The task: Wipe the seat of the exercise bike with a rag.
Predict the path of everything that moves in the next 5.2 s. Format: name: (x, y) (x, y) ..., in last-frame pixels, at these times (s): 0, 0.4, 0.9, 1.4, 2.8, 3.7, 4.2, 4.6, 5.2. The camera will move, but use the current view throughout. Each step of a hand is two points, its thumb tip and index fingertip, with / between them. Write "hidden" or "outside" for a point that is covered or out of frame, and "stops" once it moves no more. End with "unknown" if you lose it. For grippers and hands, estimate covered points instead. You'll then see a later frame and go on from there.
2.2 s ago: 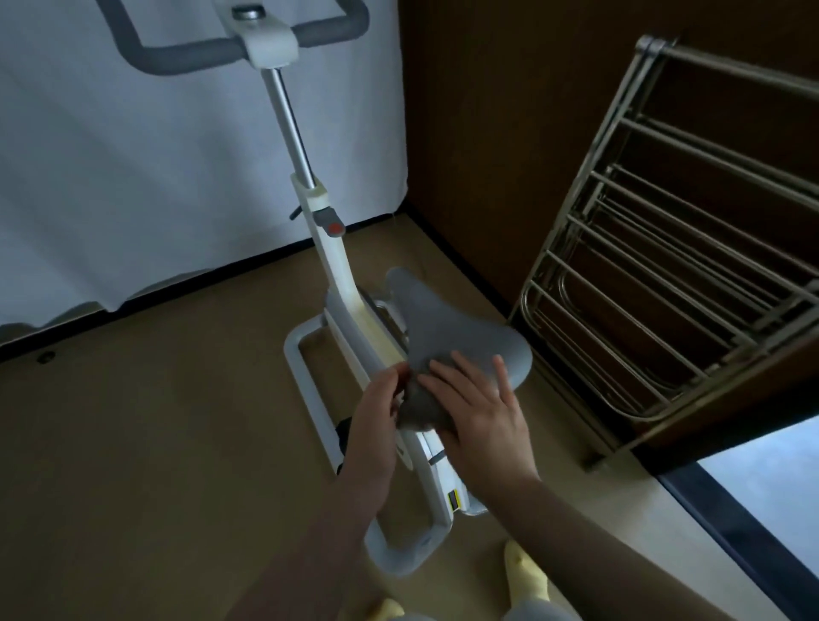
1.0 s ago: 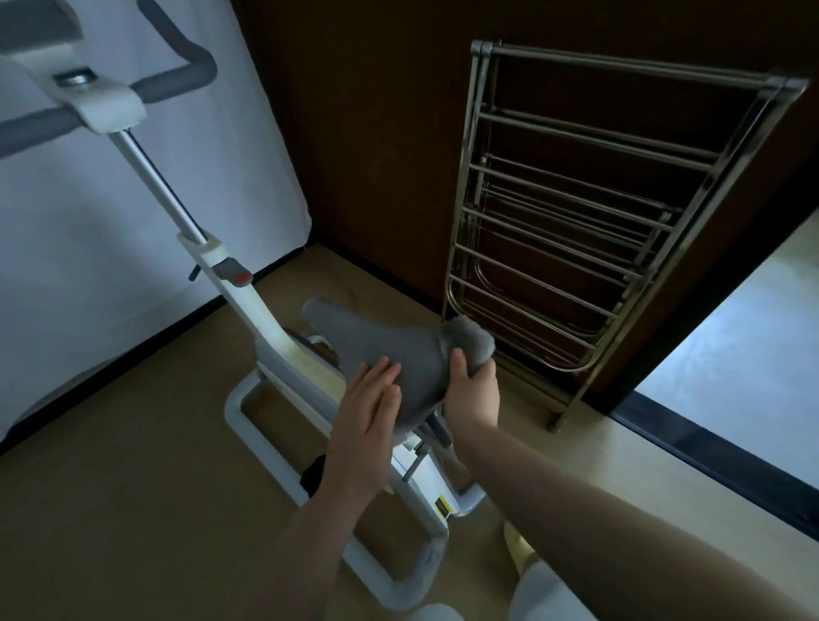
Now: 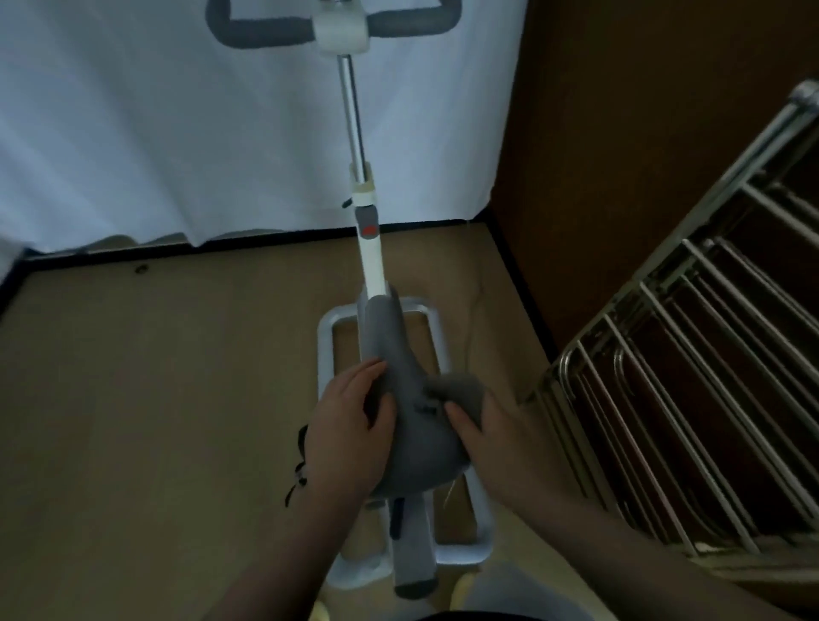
small gray rag: (453, 397) (419, 378) (373, 323) (337, 379) (327, 479) (318, 482) (321, 470) (360, 367) (391, 376)
left hand: (387, 394)/(386, 363) (388, 384)/(387, 360) (344, 391)/(354, 373) (326, 447)/(325, 433) (293, 462)/(312, 464) (287, 454)/(312, 449) (289, 453)/(315, 446) (293, 449)/(311, 442) (354, 385)/(368, 369)
right hand: (445, 402)/(445, 403) (416, 383)/(426, 373) (372, 332)/(356, 309) (334, 393)/(331, 377) (312, 505)/(299, 479) (318, 499)/(306, 457) (322, 491)/(310, 468) (347, 379)/(348, 355) (382, 382)/(392, 367)

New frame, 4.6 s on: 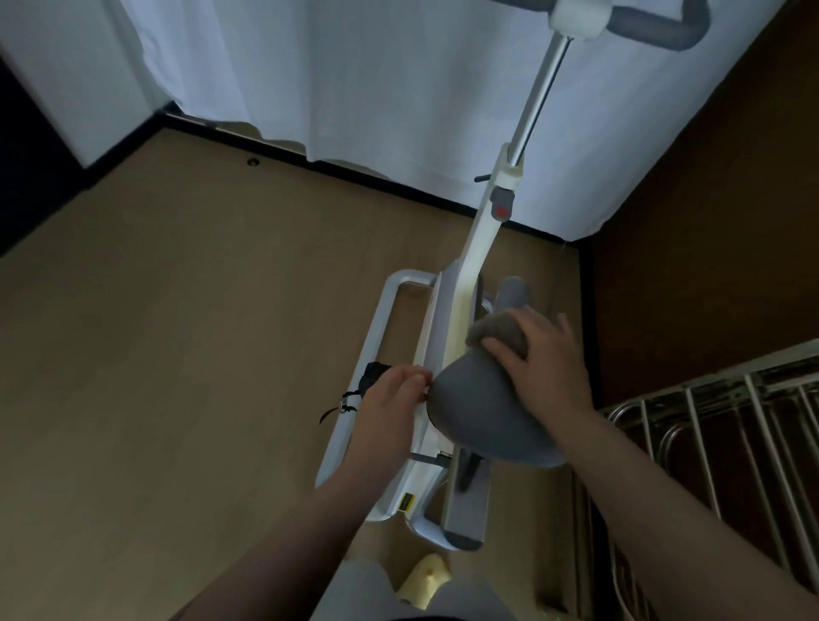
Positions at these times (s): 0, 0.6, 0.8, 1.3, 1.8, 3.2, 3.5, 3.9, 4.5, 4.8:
small gray rag: (499, 334) (522, 353) (528, 359) (519, 324) (510, 280) (509, 264) (525, 296) (545, 362) (522, 384) (516, 386)
left hand: (417, 377)/(437, 378) (491, 347)/(508, 339) (490, 342)/(501, 334) (483, 348)/(493, 335) (514, 349)/(494, 332) (486, 344)/(491, 339) (486, 343)/(490, 339) (501, 357)/(523, 355) (505, 401)/(527, 383) (489, 404)/(516, 369)
right hand: (485, 339)/(489, 319) (513, 355)/(524, 346) (515, 361)/(523, 349) (513, 325)/(517, 305) (508, 283)/(516, 266) (504, 261)/(500, 264) (524, 292)/(530, 286) (539, 362)/(533, 353) (507, 388)/(528, 368) (503, 394)/(531, 372)

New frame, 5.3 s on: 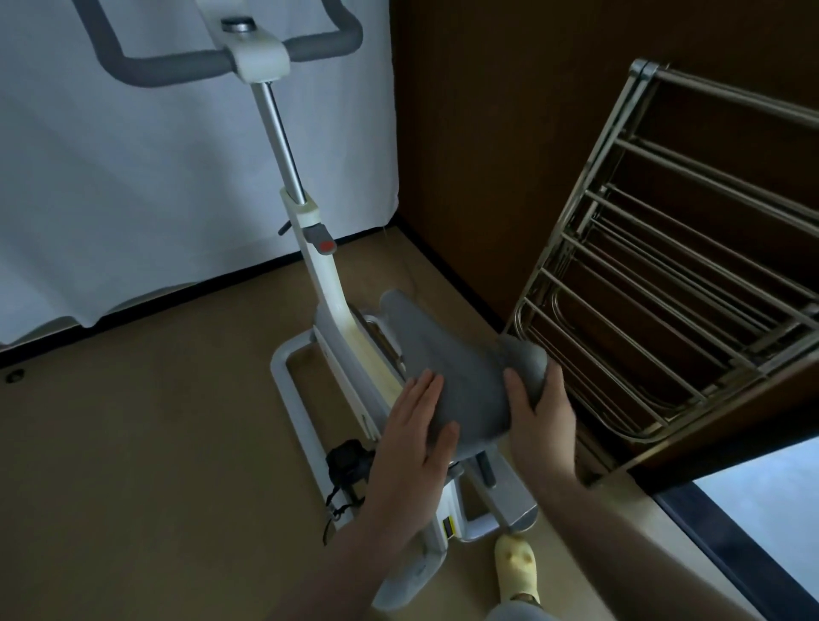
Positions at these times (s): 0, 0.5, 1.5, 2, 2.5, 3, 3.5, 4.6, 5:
small gray rag: (520, 362) (551, 377) (404, 445) (391, 407) (388, 401) (388, 400) (385, 409) (390, 328) (370, 299)
left hand: (455, 422)/(441, 370) (456, 419)/(441, 369) (389, 410)/(412, 407) (372, 422)/(395, 409) (387, 431)/(394, 414) (427, 424)/(406, 425) (455, 414)/(394, 433) (456, 364)/(415, 351) (451, 359)/(414, 352)
right hand: (508, 374)/(520, 362) (538, 379)/(548, 380) (406, 460)/(391, 430) (381, 416)/(379, 403) (381, 416)/(370, 412) (390, 422)/(368, 421) (386, 433)/(373, 430) (392, 338)/(368, 328) (368, 307)/(357, 295)

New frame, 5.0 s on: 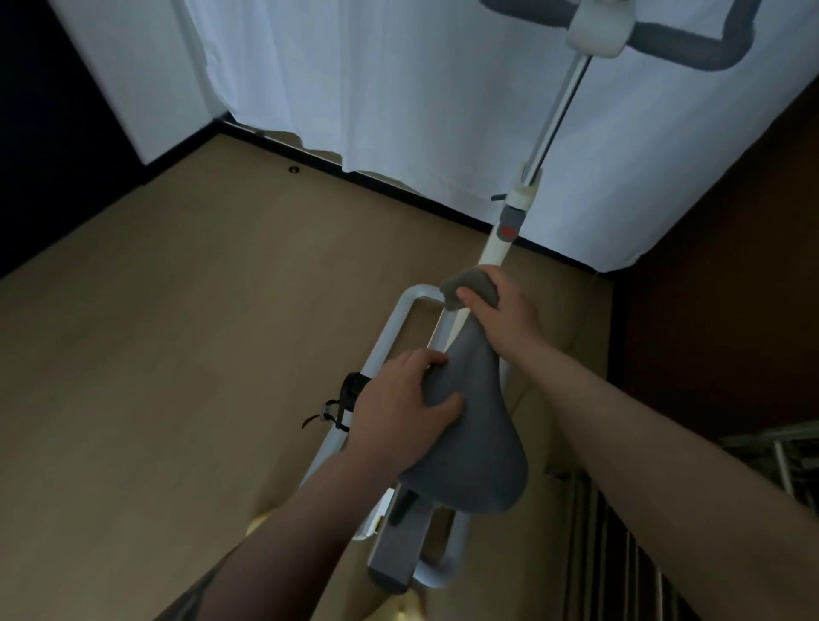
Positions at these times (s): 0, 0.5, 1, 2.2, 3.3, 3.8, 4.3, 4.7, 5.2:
small gray rag: (468, 288) (484, 308) (493, 382) (507, 380) (488, 465) (443, 417) (423, 403) (367, 404) (435, 453)
left hand: (464, 394)/(449, 358) (464, 395)/(451, 361) (441, 402)/(448, 366) (443, 420)/(476, 389) (451, 418)/(482, 387) (417, 390)/(434, 371) (369, 399)/(394, 379) (330, 410)/(356, 397) (371, 393)/(400, 384)
right hand: (459, 292)/(464, 276) (480, 309)/(496, 292) (488, 384)/(506, 364) (500, 380)/(528, 381) (479, 455)/(519, 465) (429, 412)/(464, 382) (415, 407)/(413, 366) (350, 418)/(343, 396) (426, 455)/(423, 410)

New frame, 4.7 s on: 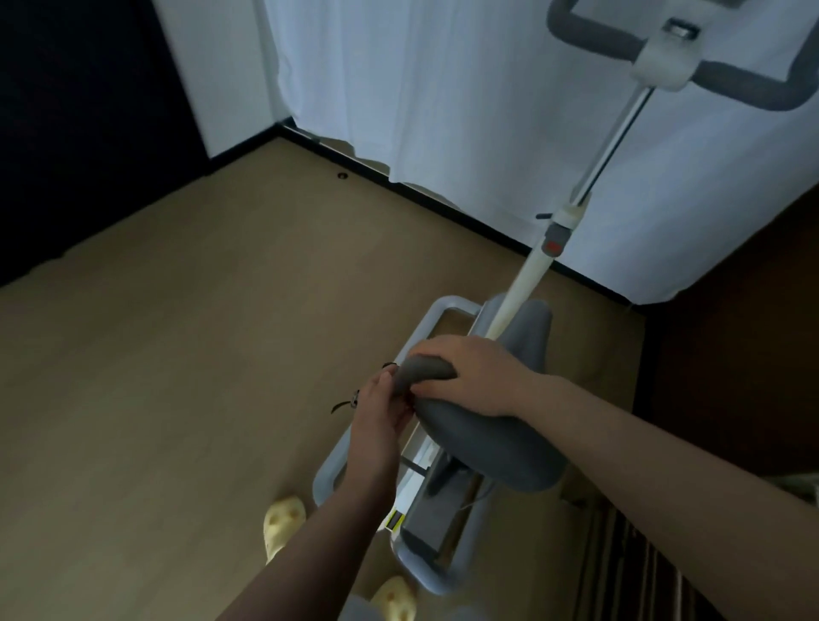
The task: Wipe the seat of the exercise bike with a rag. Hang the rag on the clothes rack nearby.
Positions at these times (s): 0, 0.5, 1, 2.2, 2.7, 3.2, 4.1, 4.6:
small gray rag: (422, 374) (485, 422) (510, 412) (560, 463) (493, 378) (519, 386) (530, 490) outside
left hand: (389, 374)/(412, 367) (430, 361)/(456, 358) (470, 368)/(491, 356) (498, 387)/(525, 388) (490, 353)/(518, 349) (485, 350)/(510, 351) (548, 444)/(536, 437) outside
right hand: (407, 383)/(400, 364) (477, 422)/(475, 383) (496, 410)/(534, 396) (544, 449)/(569, 472) (483, 378)/(518, 381) (506, 392)/(547, 398) (526, 491)/(572, 492) unknown

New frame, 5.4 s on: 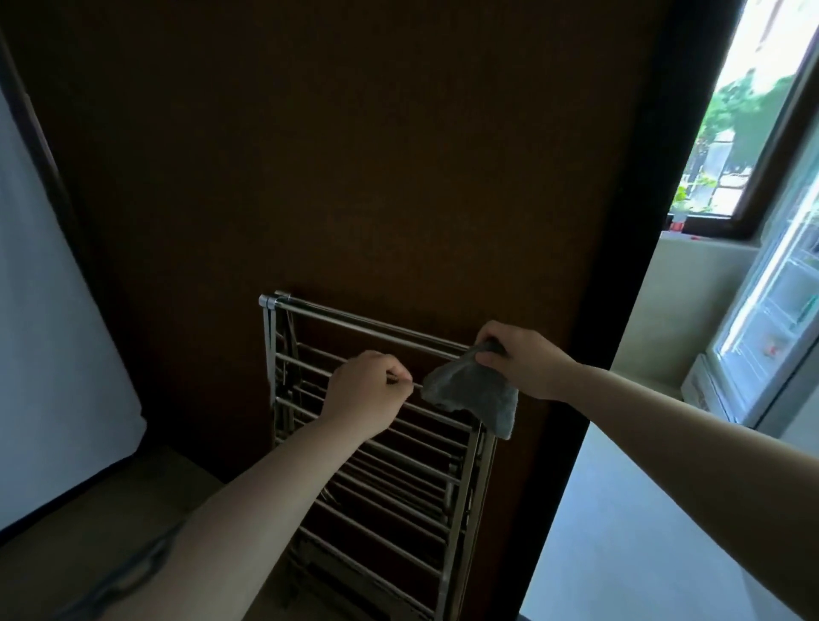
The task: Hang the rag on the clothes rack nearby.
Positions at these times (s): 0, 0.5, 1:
small gray rag: (473, 389) (449, 341) (452, 340)
left hand: (411, 375)/(414, 381) (424, 321)/(427, 327) (428, 339)/(432, 344)
right hand: (475, 350)/(475, 350) (455, 316)/(458, 311) (468, 324)/(468, 317)

